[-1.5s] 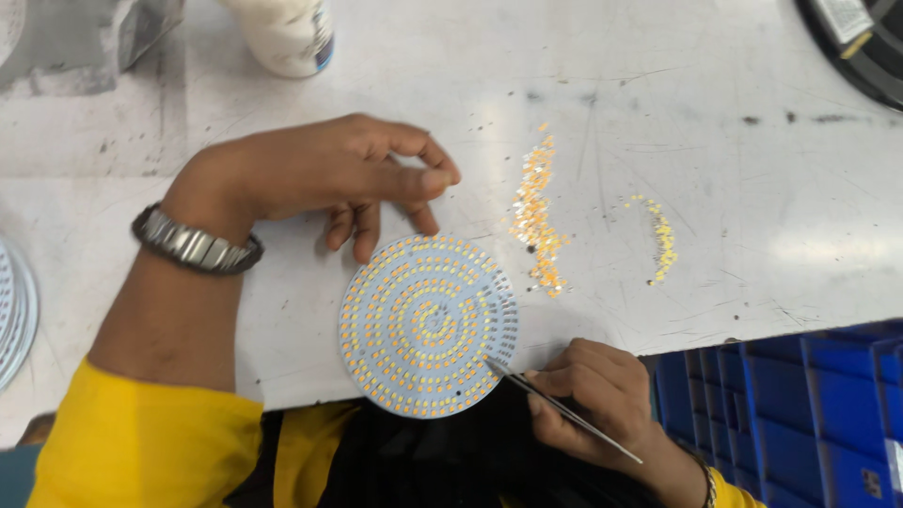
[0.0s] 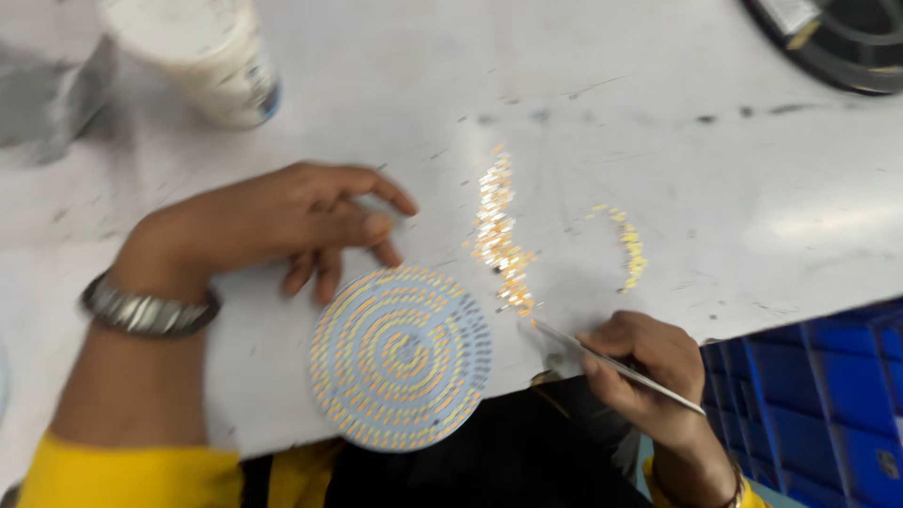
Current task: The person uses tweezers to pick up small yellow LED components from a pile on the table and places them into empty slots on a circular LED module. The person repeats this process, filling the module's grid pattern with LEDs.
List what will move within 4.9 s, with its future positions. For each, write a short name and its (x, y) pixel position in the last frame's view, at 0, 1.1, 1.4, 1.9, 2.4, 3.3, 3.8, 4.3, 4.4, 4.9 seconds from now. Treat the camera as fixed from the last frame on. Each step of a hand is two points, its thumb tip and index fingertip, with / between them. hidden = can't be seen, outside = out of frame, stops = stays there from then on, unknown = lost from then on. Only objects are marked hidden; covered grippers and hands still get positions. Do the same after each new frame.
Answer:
metal tweezers: (621, 368) (601, 366) (593, 364) (554, 386) (616, 322) (583, 358) (589, 361) (557, 365) (556, 365) (617, 355)
small yellow LED chip: hidden hidden (516, 315) (465, 362) hidden hidden hidden hidden hidden hidden
small yellow LED chip: hidden hidden hidden hidden hidden (504, 320) (508, 324) (466, 349) (465, 351) hidden
right hand: (578, 360)/(587, 347) (566, 355)/(580, 345) (557, 355)/(571, 339) (518, 390)/(523, 374) (579, 315)/(586, 303) (547, 358)/(559, 338) (555, 359)/(561, 343) (525, 373)/(529, 361) (526, 373)/(527, 361) (580, 350)/(587, 341)

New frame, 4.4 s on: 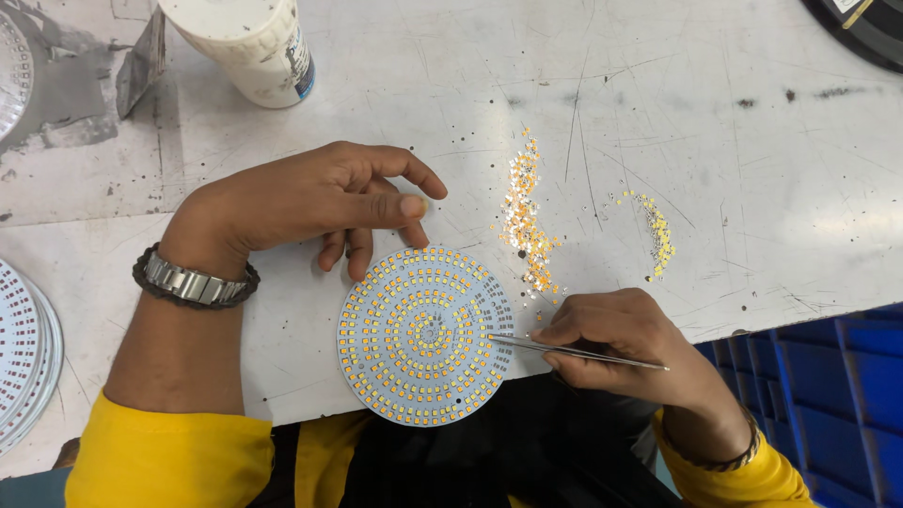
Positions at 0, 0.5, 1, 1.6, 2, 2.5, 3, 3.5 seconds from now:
metal tweezers: (578, 353) (641, 346) (619, 358) (624, 363) (621, 369) (586, 417) (626, 385) (623, 386)
small yellow LED chip: hidden (538, 322) (538, 322) (538, 322) (531, 340) (499, 367) hidden hidden
right hand: (547, 359)/(549, 348) (603, 339)/(610, 330) (580, 355)/(593, 343) (587, 364)/(596, 349) (584, 371)/(592, 359) (550, 401)/(563, 392) (583, 371)/(597, 360) (586, 371)/(597, 359)

